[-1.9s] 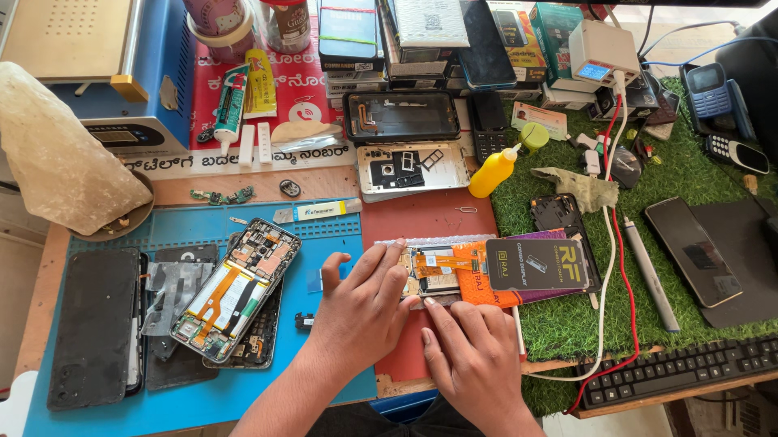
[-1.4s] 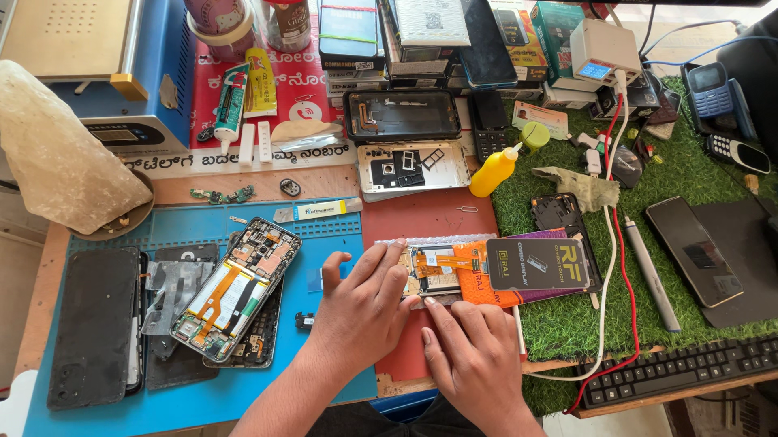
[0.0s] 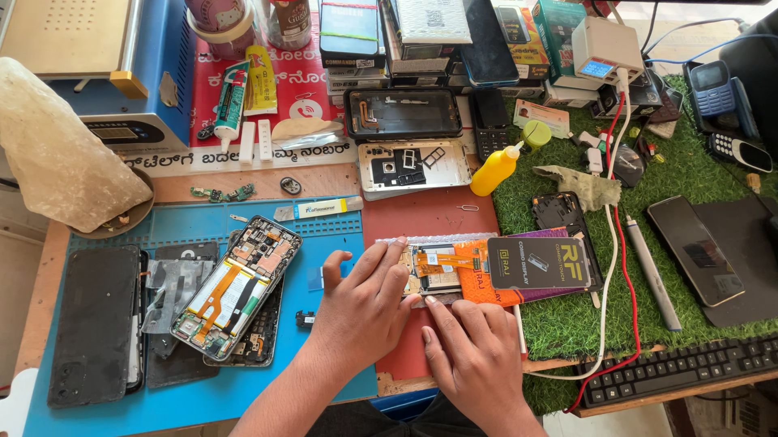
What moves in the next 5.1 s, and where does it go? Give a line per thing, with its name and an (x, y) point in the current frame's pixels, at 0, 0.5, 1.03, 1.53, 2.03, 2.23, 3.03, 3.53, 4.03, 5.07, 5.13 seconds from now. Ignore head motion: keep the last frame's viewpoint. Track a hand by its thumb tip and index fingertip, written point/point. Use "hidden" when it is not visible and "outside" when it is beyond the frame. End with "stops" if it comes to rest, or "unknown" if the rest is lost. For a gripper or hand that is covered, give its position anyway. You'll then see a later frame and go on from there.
left hand: (410, 296)/(401, 276) (410, 295)/(403, 261) (410, 293)/(401, 273) (407, 288)/(400, 274) (405, 281)/(402, 268) stops

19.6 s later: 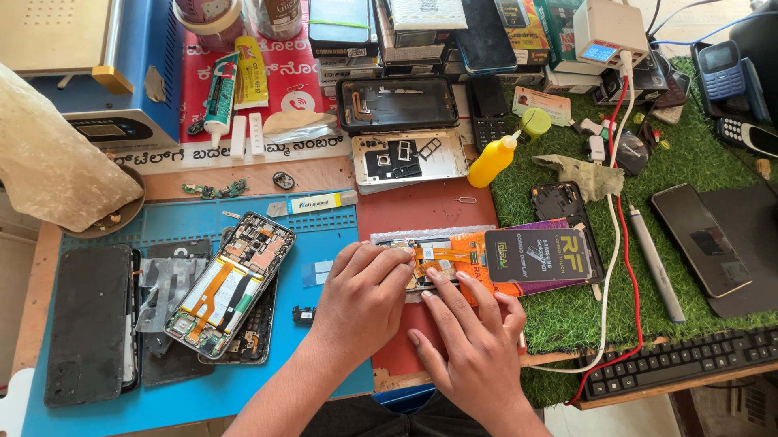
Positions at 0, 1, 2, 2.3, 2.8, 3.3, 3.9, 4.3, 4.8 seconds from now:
left hand: (401, 282)/(408, 270) (402, 283)/(408, 269) (401, 285)/(408, 263) (386, 272)/(394, 244) (377, 270)/(389, 251) (385, 278)/(396, 263) (407, 285)/(406, 273) (412, 287)/(406, 278) (415, 287)/(408, 281)
right hand: (418, 331)/(432, 293) (420, 333)/(437, 294) (424, 330)/(439, 298) (425, 329)/(439, 299) (425, 330)/(438, 300) (425, 330)/(439, 301) (430, 331)/(442, 307) (442, 337)/(453, 319) (533, 321)/(568, 305)

